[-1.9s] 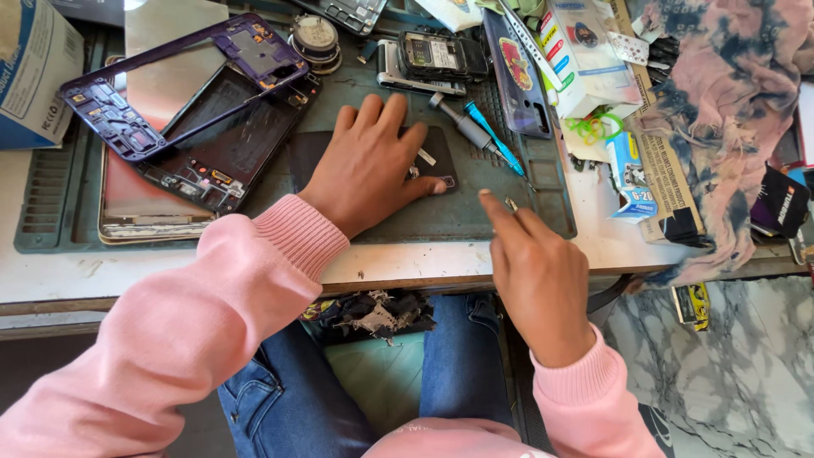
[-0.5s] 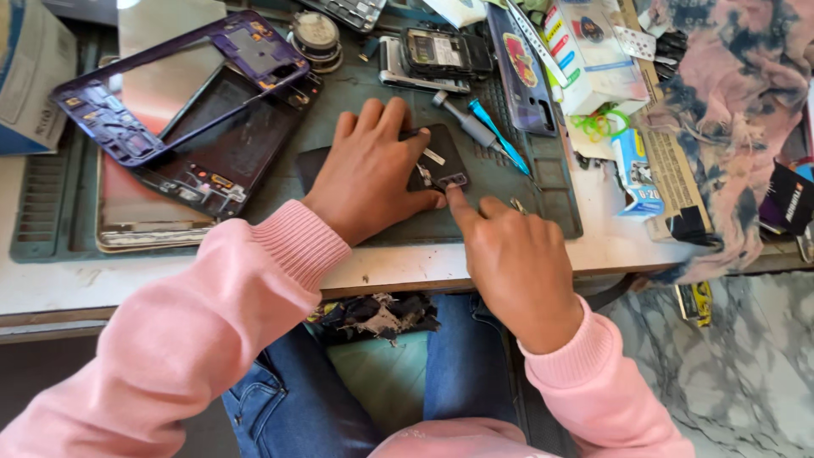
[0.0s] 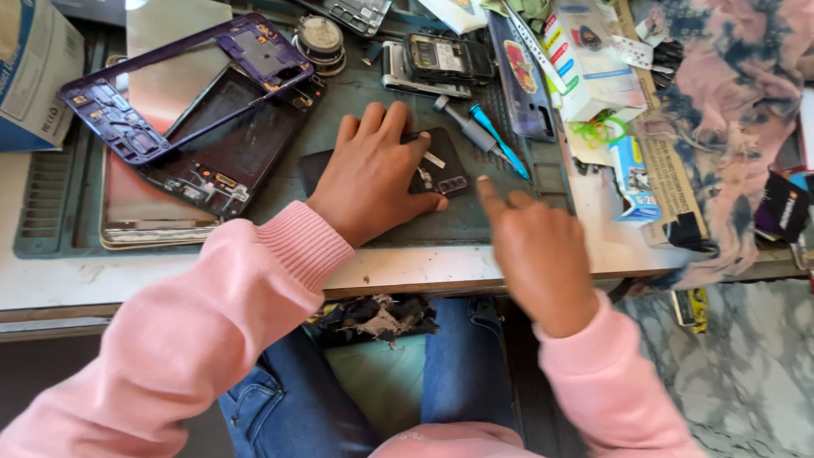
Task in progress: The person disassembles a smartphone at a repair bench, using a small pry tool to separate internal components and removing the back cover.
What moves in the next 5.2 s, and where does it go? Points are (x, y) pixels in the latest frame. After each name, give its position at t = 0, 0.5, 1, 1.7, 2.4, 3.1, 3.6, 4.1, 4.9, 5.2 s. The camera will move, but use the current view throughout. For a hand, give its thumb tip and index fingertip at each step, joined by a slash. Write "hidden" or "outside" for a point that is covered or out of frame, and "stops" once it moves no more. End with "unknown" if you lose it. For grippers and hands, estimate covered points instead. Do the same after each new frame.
thin metal pry tool: hidden hidden hidden (496, 175) (474, 166) (476, 168) (478, 171) (480, 174) (481, 158) (472, 162)
left hand: (442, 206)/(424, 141) (443, 207)/(434, 146) (445, 204)/(436, 149) (446, 202)/(461, 175) (446, 194)/(439, 131) stops
right hand: (516, 218)/(489, 178) (496, 218)/(472, 183) (504, 224)/(472, 185) (522, 215)/(507, 180) (509, 213)/(484, 171) (507, 223)/(487, 173) (503, 214)/(484, 165) (518, 224)/(495, 180) (504, 205)/(488, 167) (506, 211)/(485, 166)

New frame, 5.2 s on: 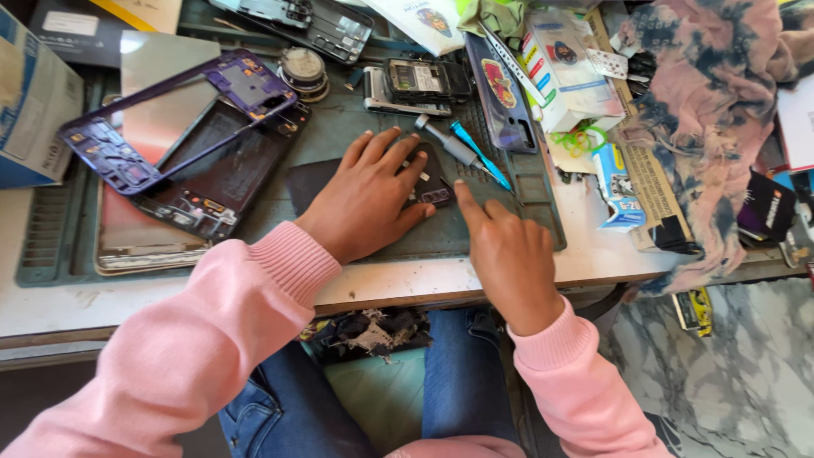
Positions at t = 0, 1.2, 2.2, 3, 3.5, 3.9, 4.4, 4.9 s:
left hand: (429, 212)/(418, 154) (427, 210)/(416, 154) (428, 214)/(418, 156) (406, 224)/(386, 155) (413, 226)/(375, 153) stops
right hand: (485, 227)/(462, 185) (482, 221)/(460, 178) (496, 230)/(469, 194) (480, 228)/(460, 186) (483, 224)/(452, 173) (477, 220)/(440, 169) (465, 206)/(437, 157) (452, 204)/(428, 157)

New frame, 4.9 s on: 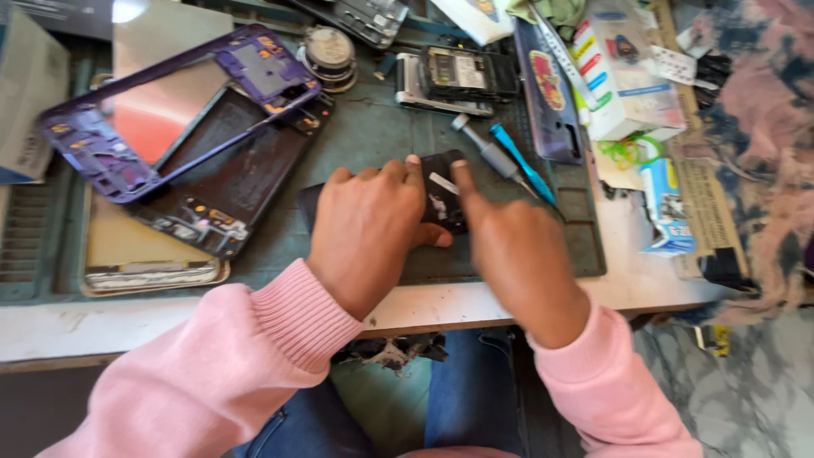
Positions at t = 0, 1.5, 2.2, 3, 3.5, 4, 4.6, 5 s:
thin metal pry tool: hidden (482, 199) (478, 191) (500, 197) (503, 192) (528, 223) (508, 199) (506, 205)
right hand: (486, 221)/(465, 166) (518, 255)/(495, 204) (520, 254)/(495, 200) (491, 201)/(499, 189) (488, 184)/(500, 182) (516, 228)/(518, 211) (487, 193)/(503, 198) (535, 201)/(537, 192)

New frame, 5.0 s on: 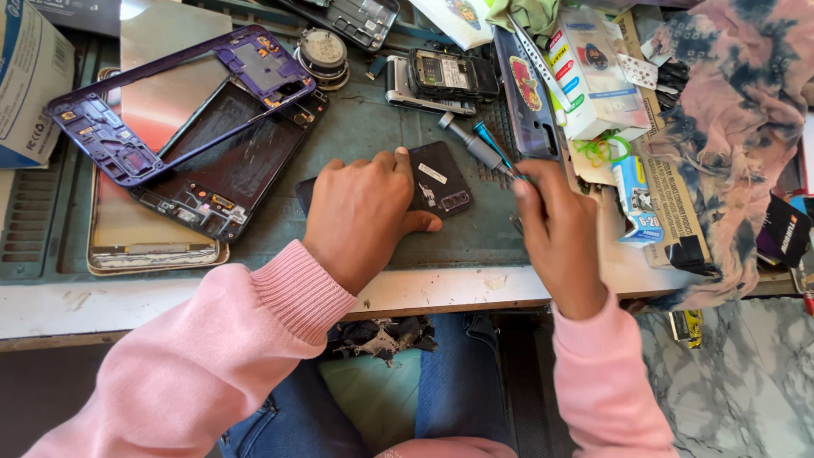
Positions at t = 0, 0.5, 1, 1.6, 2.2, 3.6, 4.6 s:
black smartphone with white sticker: (387, 192) (386, 192) (387, 193) (388, 191) (392, 180) (413, 160) (404, 158)
thin metal pry tool: (491, 190) (489, 197) (487, 205) (472, 187) hidden (489, 219) (452, 198)
left hand: (437, 228)/(399, 151) (437, 228)/(399, 159) (439, 228)/(401, 165) (439, 225)/(416, 179) (432, 218)/(444, 207) (436, 200)/(439, 158) (430, 200)/(429, 160)
right hand: (517, 183)/(519, 175) (505, 239)/(481, 202) (512, 233)/(498, 209) (511, 224)/(485, 191) (522, 223)/(496, 200) (521, 242)/(504, 224) (493, 227)/(475, 207)

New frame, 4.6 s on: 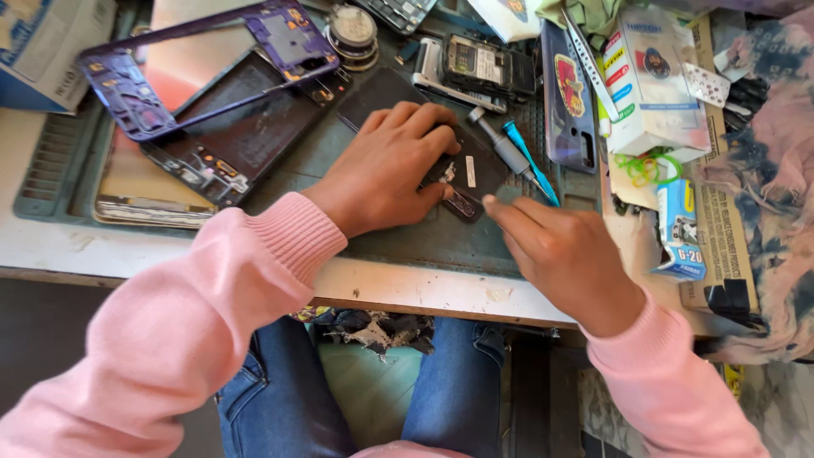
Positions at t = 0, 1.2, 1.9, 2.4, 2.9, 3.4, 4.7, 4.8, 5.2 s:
thin metal pry tool: (468, 195) (478, 196) hidden hidden hidden hidden (500, 146) (501, 138) (509, 143)
left hand: (445, 194)/(450, 151) (449, 193)/(453, 148) (447, 187)/(452, 140) (444, 188)/(450, 146) (447, 192)/(452, 145) (444, 186)/(448, 141) (450, 176)/(457, 168) (450, 174)/(457, 168) (471, 194)/(490, 177)
right hand: (508, 231)/(491, 207) (508, 234)/(492, 202) (522, 227)/(476, 185) (524, 236)/(472, 189) (524, 241)/(472, 193) (532, 244)/(479, 188) (529, 210)/(516, 159) (530, 207)/(521, 157) (516, 222)/(499, 181)

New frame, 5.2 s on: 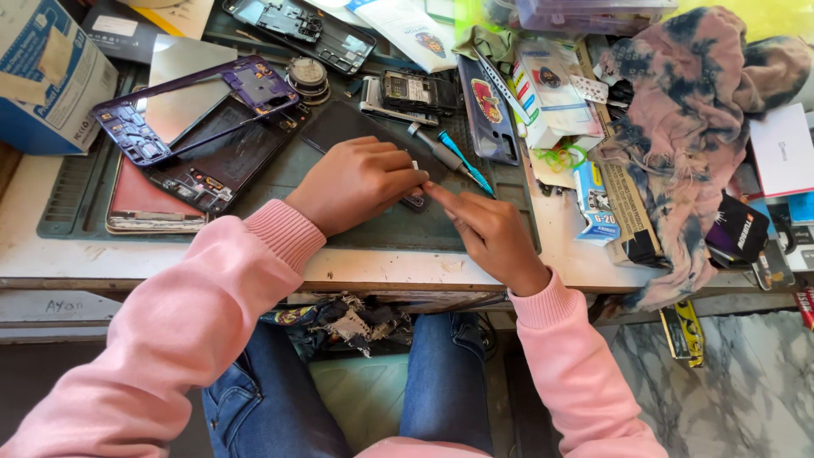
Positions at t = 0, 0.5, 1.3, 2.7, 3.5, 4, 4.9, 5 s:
black smartphone with white sticker: (375, 154) (391, 157) (375, 152) (380, 173) (380, 173) (367, 184) (346, 180) (345, 176)
thin metal pry tool: (436, 153) (444, 156) (440, 187) hidden hidden hidden (423, 202) (423, 189)
left hand: (411, 194)/(422, 177) (390, 146)/(386, 143) (405, 192)/(411, 159) (308, 107)/(283, 145) (311, 141)/(292, 137) (309, 150)/(324, 139) (393, 204)/(359, 144) (391, 201)/(358, 142)
right hand: (456, 215)/(430, 180) (471, 193)/(460, 161) (474, 206)/(456, 190) (526, 358)/(527, 344) unknown

